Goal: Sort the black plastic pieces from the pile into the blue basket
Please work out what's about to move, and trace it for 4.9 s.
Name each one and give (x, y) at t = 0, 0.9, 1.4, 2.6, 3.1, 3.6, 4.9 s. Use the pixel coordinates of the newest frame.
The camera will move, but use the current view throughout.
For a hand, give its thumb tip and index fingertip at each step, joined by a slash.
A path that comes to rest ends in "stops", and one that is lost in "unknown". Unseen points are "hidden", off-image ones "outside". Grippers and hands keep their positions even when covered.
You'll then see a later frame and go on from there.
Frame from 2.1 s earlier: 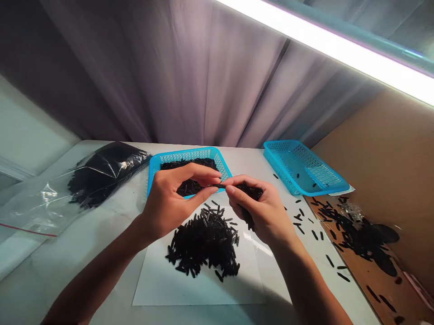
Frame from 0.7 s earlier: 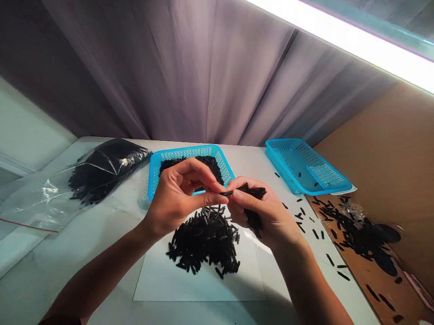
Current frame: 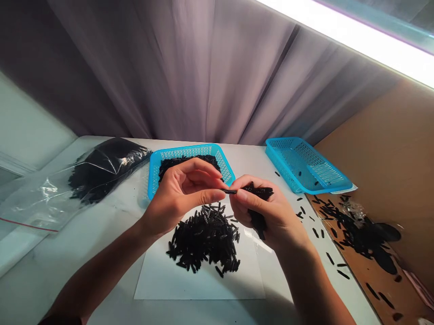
handful of black plastic pieces: (258, 204) (258, 204) (251, 205) (255, 204) (254, 207) (257, 218) (263, 211)
small black plastic piece: (231, 191) (233, 192) (230, 189) (228, 195) (222, 193) (229, 196) (226, 203)
left hand: (227, 196)/(218, 181) (232, 193)/(220, 186) (227, 186)/(234, 186) (224, 190)/(222, 206) (218, 192)/(219, 212) (222, 195)/(227, 196) (216, 212)/(227, 221)
right hand: (235, 189)/(232, 195) (238, 190)/(236, 196) (226, 194)/(230, 202) (228, 190)/(229, 201) (226, 193)/(229, 207) (234, 195)/(245, 214) (234, 199)/(235, 210)

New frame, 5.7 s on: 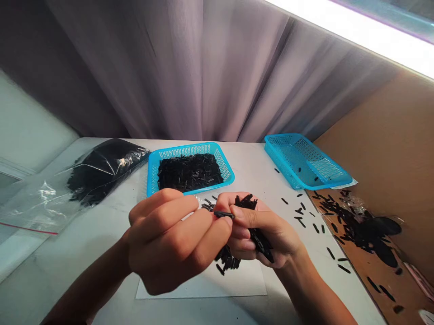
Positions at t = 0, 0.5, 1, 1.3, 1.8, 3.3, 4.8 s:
handful of black plastic pieces: (253, 226) (252, 226) (226, 199) (228, 197) (248, 197) (249, 194) (255, 203)
right hand: (230, 207)/(226, 215) (230, 206)/(229, 217) (200, 202)/(204, 202) (205, 197)/(206, 198) (224, 184)/(217, 184) (224, 182)/(220, 186) (227, 184)/(223, 194)

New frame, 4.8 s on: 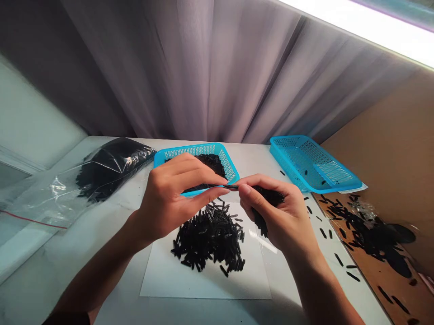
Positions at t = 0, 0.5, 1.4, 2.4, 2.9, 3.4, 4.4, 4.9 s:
handful of black plastic pieces: (264, 202) (263, 204) (247, 205) (259, 199) (264, 201) (261, 207) (260, 216) (262, 217)
small black plastic pieces: hidden hidden hidden (230, 184) (233, 183) (234, 185) (235, 189) (236, 190)
left hand: (230, 188)/(227, 186) (229, 186)/(228, 184) (227, 186)/(229, 187) (232, 189)/(229, 182) (233, 187)/(226, 186) (232, 191)/(226, 187) (230, 189)/(227, 193) (228, 191)/(233, 196)
right hand: (236, 183)/(231, 194) (239, 183)/(236, 202) (229, 176)/(231, 198) (233, 183)/(232, 191) (239, 180)/(241, 196) (240, 178)/(241, 203) stops

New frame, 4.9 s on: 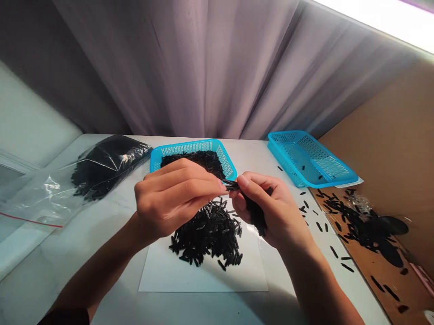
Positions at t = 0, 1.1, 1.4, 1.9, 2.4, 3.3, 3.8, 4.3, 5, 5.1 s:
handful of black plastic pieces: (256, 211) (259, 208) (257, 208) (256, 210) (243, 195) hidden hidden hidden hidden hidden
left hand: (223, 187)/(227, 191) (229, 190)/(224, 195) (231, 190)/(224, 195) (231, 190)/(222, 191) (202, 167)/(199, 169) (190, 280)/(189, 216) (213, 267)/(209, 203) (190, 283)/(194, 213) (195, 288)/(199, 211) (199, 288)/(206, 210)
right hand: (236, 175)/(235, 201) (238, 178)/(242, 207) (237, 178)/(241, 208) (236, 176)/(240, 208) (229, 165)/(226, 186) (211, 257)/(200, 220) (206, 223)/(201, 202) (221, 257)/(213, 218) (213, 295)/(218, 221) (209, 295)/(215, 219)

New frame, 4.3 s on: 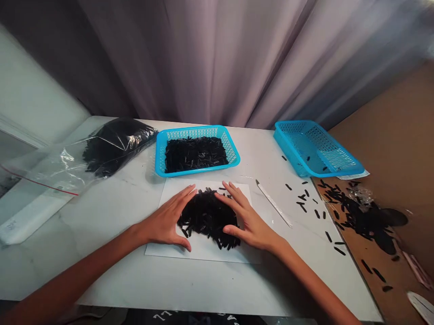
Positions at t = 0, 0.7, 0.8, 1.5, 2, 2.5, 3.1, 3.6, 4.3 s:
pile of black plastic pieces: (207, 217) (209, 217) (210, 217) (199, 214) (212, 219) stops
large handful of black plastic pieces: hidden hidden hidden hidden (204, 203) (211, 194) (223, 176) (251, 169) (251, 167)
left hand: (191, 250)/(197, 191) (195, 254)/(202, 190) (199, 255)/(208, 190) (185, 206)/(193, 174) (189, 207)/(195, 186) (204, 193)/(206, 187) (211, 164)/(212, 161) (220, 157)/(224, 154) (218, 164)/(224, 154)
right hand: (220, 229)/(215, 196) (212, 261)/(219, 199) (207, 261)/(216, 198) (187, 236)/(187, 200) (196, 209)/(195, 202) (198, 198)/(198, 196) (210, 183)/(210, 179) (226, 175)/(232, 172) (227, 168)/(233, 168)

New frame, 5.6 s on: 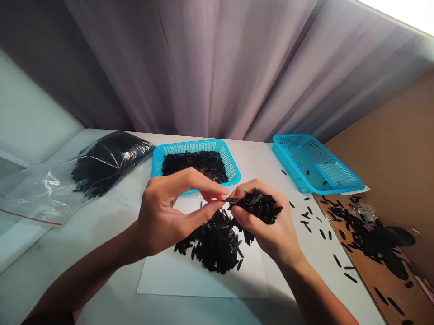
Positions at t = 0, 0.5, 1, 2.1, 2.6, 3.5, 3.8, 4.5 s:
large handful of black plastic pieces: (259, 208) (259, 207) (243, 205) (259, 206) (260, 207) (259, 207) (253, 204) (250, 205)
left hand: (220, 200)/(225, 198) (216, 195)/(221, 191) (229, 206)/(232, 203) (223, 204)/(225, 197) (223, 203)/(232, 201) (230, 207)/(231, 208) (209, 172)/(215, 163) (221, 197)/(224, 200)
right hand: (233, 206)/(236, 205) (232, 206)/(236, 206) (220, 208)/(223, 208) (232, 205)/(236, 206) (234, 205)/(236, 205) (232, 207)/(236, 207) (229, 205)/(232, 206) (229, 206)/(232, 205)

